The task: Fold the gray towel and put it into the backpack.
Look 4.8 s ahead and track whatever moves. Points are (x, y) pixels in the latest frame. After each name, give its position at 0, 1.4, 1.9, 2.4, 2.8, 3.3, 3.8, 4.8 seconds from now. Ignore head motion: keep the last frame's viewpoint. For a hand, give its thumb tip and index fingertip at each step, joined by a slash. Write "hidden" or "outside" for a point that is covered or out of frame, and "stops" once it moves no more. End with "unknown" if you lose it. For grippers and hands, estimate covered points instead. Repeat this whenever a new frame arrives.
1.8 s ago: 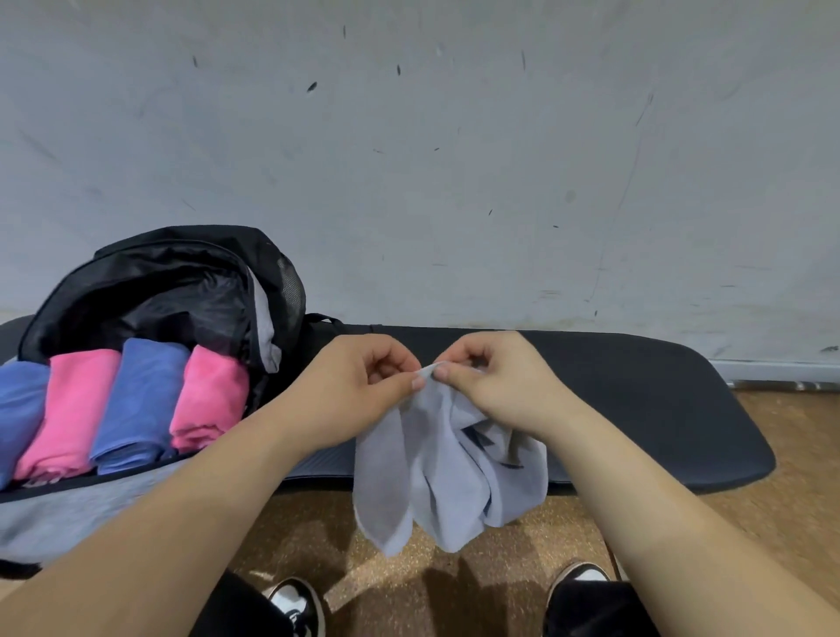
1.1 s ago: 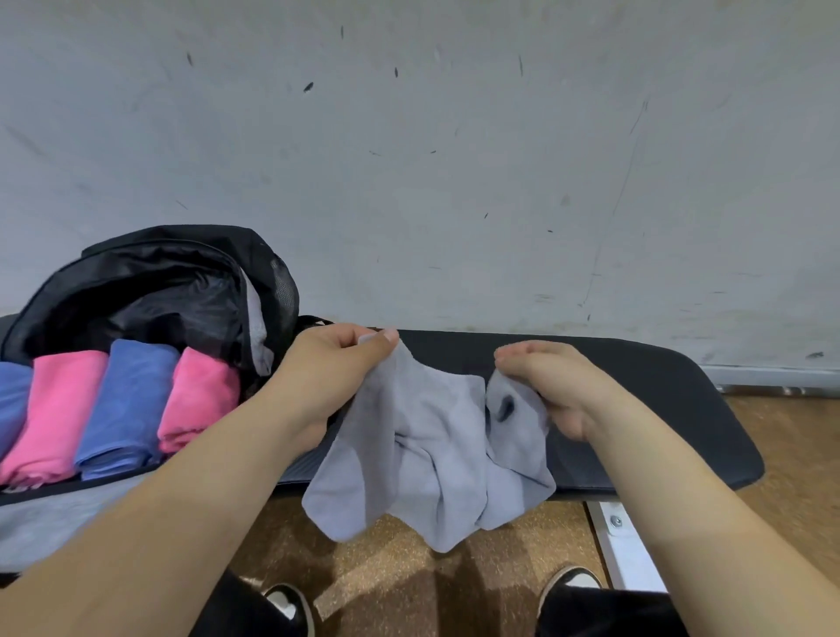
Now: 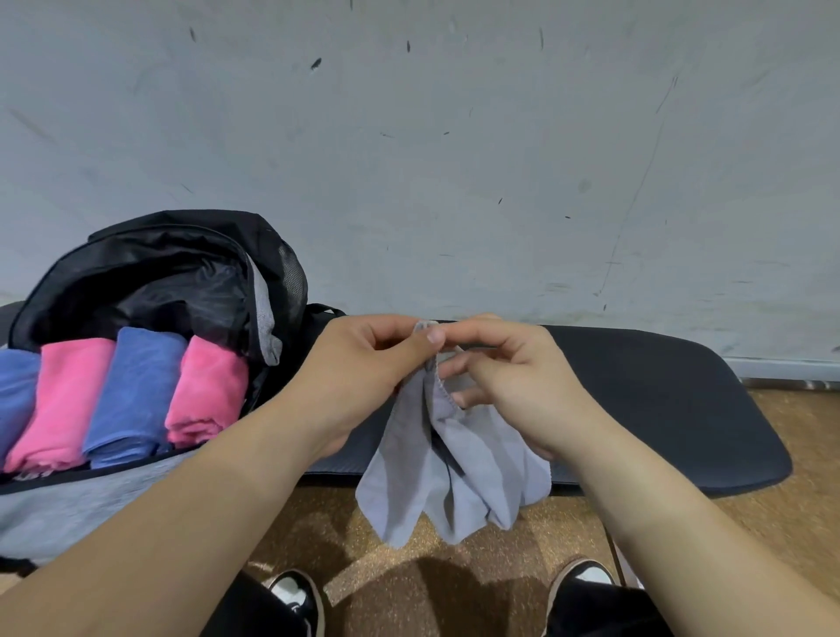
gray towel: (444, 460) (422, 427) (436, 420) (461, 484) (451, 429) (434, 444) (414, 461) (424, 415)
left hand: (432, 331)/(446, 335) (325, 295)/(346, 299) (323, 299)/(343, 301) (324, 315)/(340, 324) (311, 295)/(333, 297) (303, 297)/(325, 302) (377, 333)/(400, 335) (277, 298)/(300, 301)
right hand: (472, 366)/(428, 344) (527, 385)/(542, 369) (561, 366)/(569, 358) (599, 379)/(591, 370) (595, 403)/(618, 383) (578, 435)/(614, 416) (482, 398)/(462, 385) (570, 339)/(564, 327)

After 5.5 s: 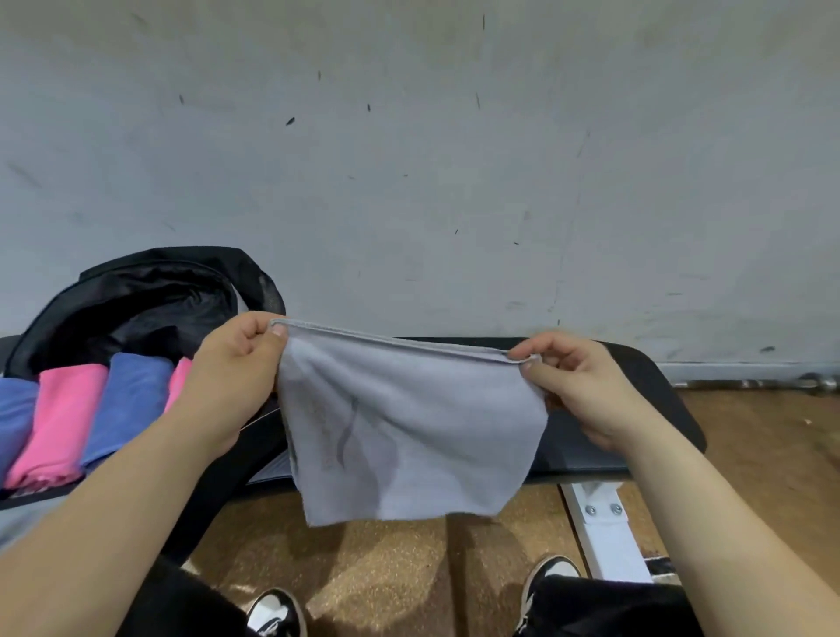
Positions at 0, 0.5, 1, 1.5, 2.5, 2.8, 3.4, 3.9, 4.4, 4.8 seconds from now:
gray towel: (404, 423) (404, 448) (400, 426) (389, 414) (395, 450) (391, 442) (383, 430) (386, 396) (406, 421) (411, 391)
left hand: (283, 327)/(299, 332) (289, 351)/(304, 366) (295, 347)/(309, 362) (287, 325)/(302, 335) (388, 355)/(402, 359) (380, 348)/(403, 352) (373, 359)/(386, 352) (326, 323)/(338, 313) (353, 343)/(363, 352) (372, 292)/(379, 282)
right hand: (523, 365)/(514, 358) (506, 395)/(533, 382) (508, 377)/(509, 353) (514, 368)/(518, 376) (412, 355)/(410, 375) (402, 349)/(398, 368) (421, 375)/(420, 337) (433, 343)/(441, 321) (440, 344)/(442, 348) (455, 295)/(457, 284)

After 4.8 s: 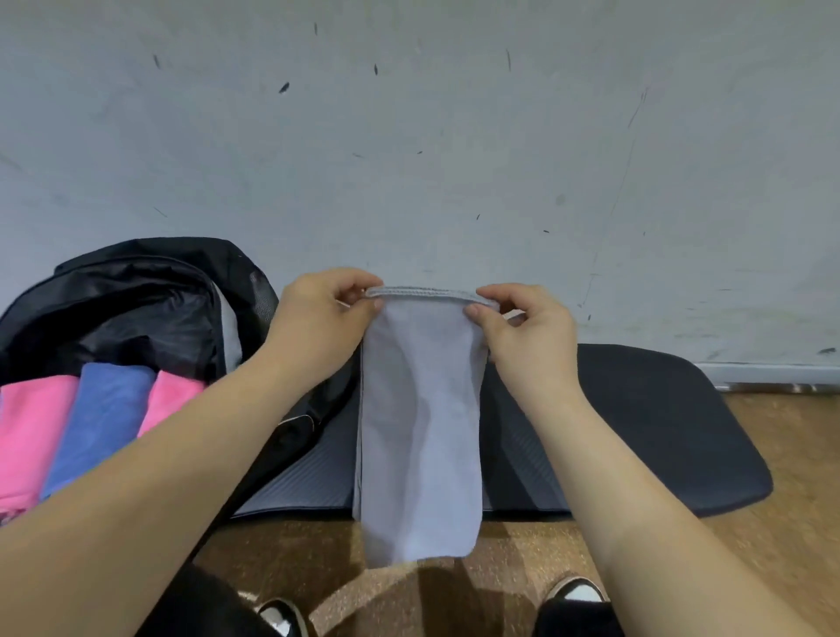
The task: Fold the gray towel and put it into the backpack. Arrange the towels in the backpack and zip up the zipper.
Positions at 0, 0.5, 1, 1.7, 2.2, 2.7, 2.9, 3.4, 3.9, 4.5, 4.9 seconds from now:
gray towel: (420, 423) (412, 450) (408, 455) (414, 442) (416, 431) (410, 462) (415, 465) (344, 387) (59, 402) (19, 403) (61, 407)
black and gray backpack: (131, 387) (131, 387) (131, 387) (131, 387) (131, 387) (131, 387) (131, 387) (131, 387) (131, 387) (91, 420) (114, 413)
left hand: (375, 300)/(383, 288) (364, 389)/(378, 387) (332, 471)/(364, 475) (384, 419)/(377, 404) (378, 430)/(394, 382) (392, 463)/(388, 414) (392, 469)/(394, 434) (361, 395)/(378, 386) (40, 392)/(49, 396) (129, 464)/(122, 402) (144, 446)/(162, 400)
right hand: (475, 305)/(478, 292) (470, 408)/(469, 403) (438, 492)/(462, 495) (449, 415)/(455, 402) (481, 416)/(462, 412) (442, 471)/(459, 472) (438, 479)/(429, 416) (340, 415)/(364, 394) (174, 385)/(204, 360) (170, 371)/(187, 304) (185, 374)/(194, 339)

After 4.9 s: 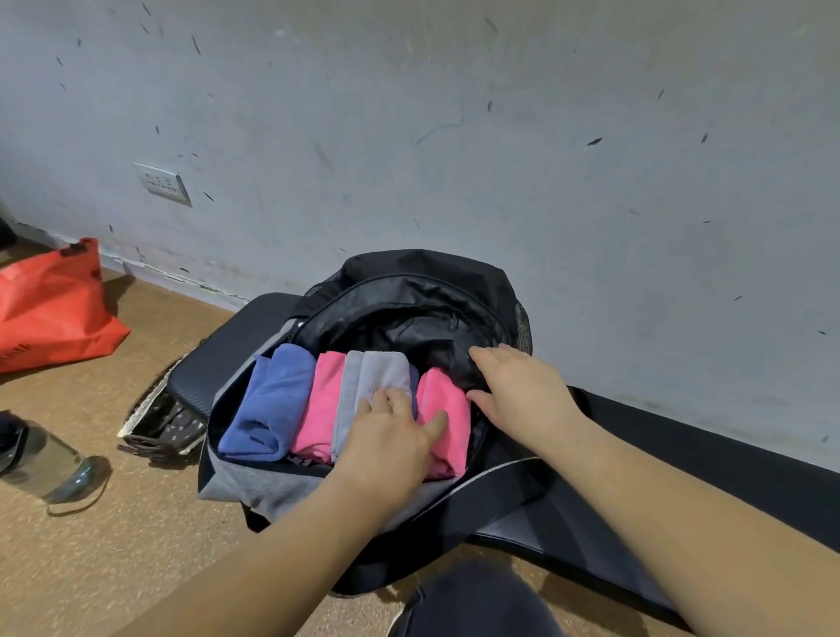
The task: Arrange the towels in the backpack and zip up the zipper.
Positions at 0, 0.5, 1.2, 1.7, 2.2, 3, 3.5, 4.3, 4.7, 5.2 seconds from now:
gray towel: (371, 385) (377, 374) (368, 389) (368, 389) (368, 389) (389, 392) (396, 364) (410, 360) (394, 364) (406, 346)
black and gray backpack: (374, 394) (377, 387) (382, 392) (384, 390) (384, 393) (383, 393) (382, 385) (383, 380) (386, 387) (380, 378)
rolled pink towel: (320, 405) (320, 405) (320, 405) (320, 405) (320, 405) (335, 373) (348, 346) (351, 344) (342, 362) (348, 350)
rolled blue towel: (415, 381) (415, 381) (415, 381) (415, 381) (415, 381) (415, 381) (398, 428) (398, 418) (414, 411) (418, 389)
rolled bright pink towel: (445, 420) (445, 420) (450, 401) (460, 378) (466, 384) (451, 379) stops
left hand: (424, 441)/(433, 402) (391, 440)/(419, 414) (435, 451)/(441, 404) (432, 428)/(434, 400) (460, 401)/(455, 399) (399, 414)/(359, 426) (377, 377)/(387, 370) (398, 367)/(412, 339) (397, 392)/(374, 348) (400, 356)/(382, 331)
right hand: (467, 387)/(476, 357) (476, 335)/(472, 340) (480, 353)/(480, 358) (485, 340)/(480, 348) (490, 345)/(487, 350) (436, 357)/(443, 335) (430, 297)/(428, 311) (451, 276)/(447, 290) (443, 300)/(439, 314) (443, 292)/(441, 305)

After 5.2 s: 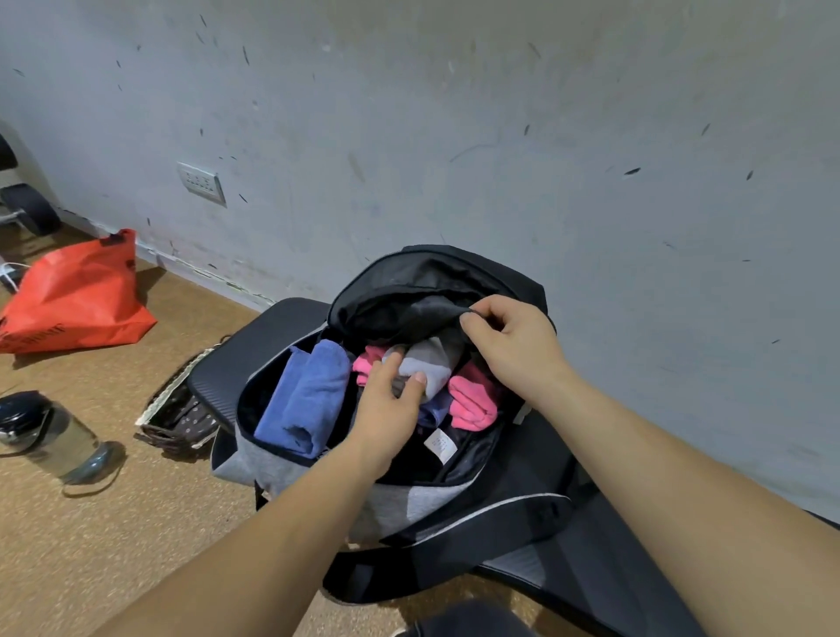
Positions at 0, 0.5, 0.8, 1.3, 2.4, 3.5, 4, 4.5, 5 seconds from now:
gray towel: (427, 365) (433, 364) (412, 376) (412, 376) (412, 376) (412, 376) (412, 376) hidden hidden
black and gray backpack: (396, 394) (402, 391) (406, 392) (405, 396) (409, 401) (408, 406) (412, 404) (405, 396) (412, 397)
rolled blue towel: (304, 398) (304, 398) (333, 366) (327, 396) (343, 349) (334, 365) (334, 365) hidden hidden
left hand: (419, 374)/(402, 347) (433, 372)/(425, 362) (343, 389)/(334, 361) (342, 413)/(324, 385) (326, 362)/(323, 369) (289, 351)/(299, 335) (301, 350)/(326, 337) (298, 366)/(295, 365) (286, 440)/(301, 411)
right hand: (468, 315)/(465, 328) (481, 318)/(477, 330) (474, 325)/(470, 328) (449, 358)/(446, 334) (395, 289)/(399, 294) (382, 331)/(392, 331) (438, 308)/(461, 306) (337, 466)/(356, 467) (353, 455)/(401, 474)

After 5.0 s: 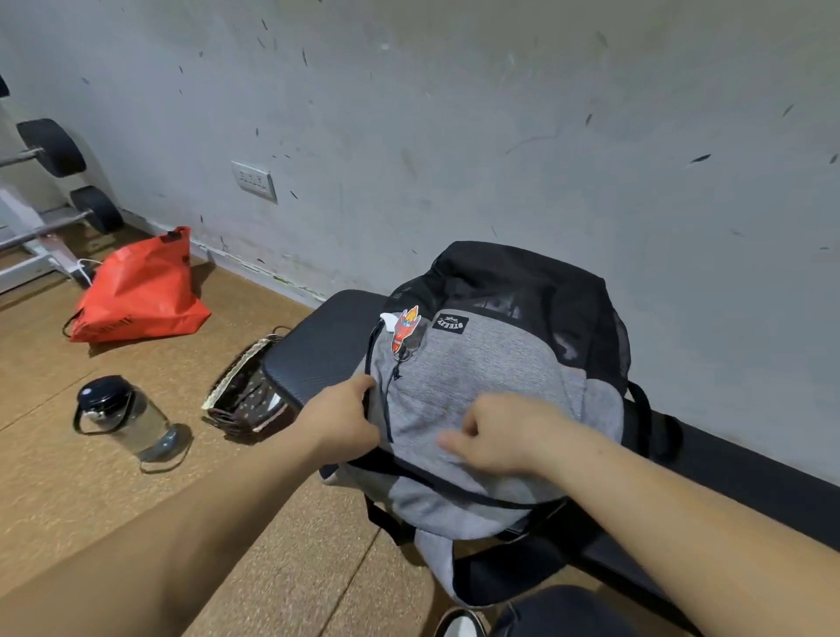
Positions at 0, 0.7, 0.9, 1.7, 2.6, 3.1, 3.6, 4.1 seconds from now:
left hand: (366, 422)/(376, 396) (367, 341)/(386, 320) (379, 338)/(385, 329) (356, 319)/(361, 326) (343, 393)/(328, 407) (358, 475)/(340, 494) (348, 428)/(361, 468) (357, 436)/(352, 463)
right hand: (436, 437)/(480, 456) (416, 379)/(424, 323) (389, 374)/(403, 323) (395, 338)/(375, 293) (383, 397)/(354, 377) (370, 398)/(356, 382) (377, 457)/(366, 455) (383, 466)/(379, 467)

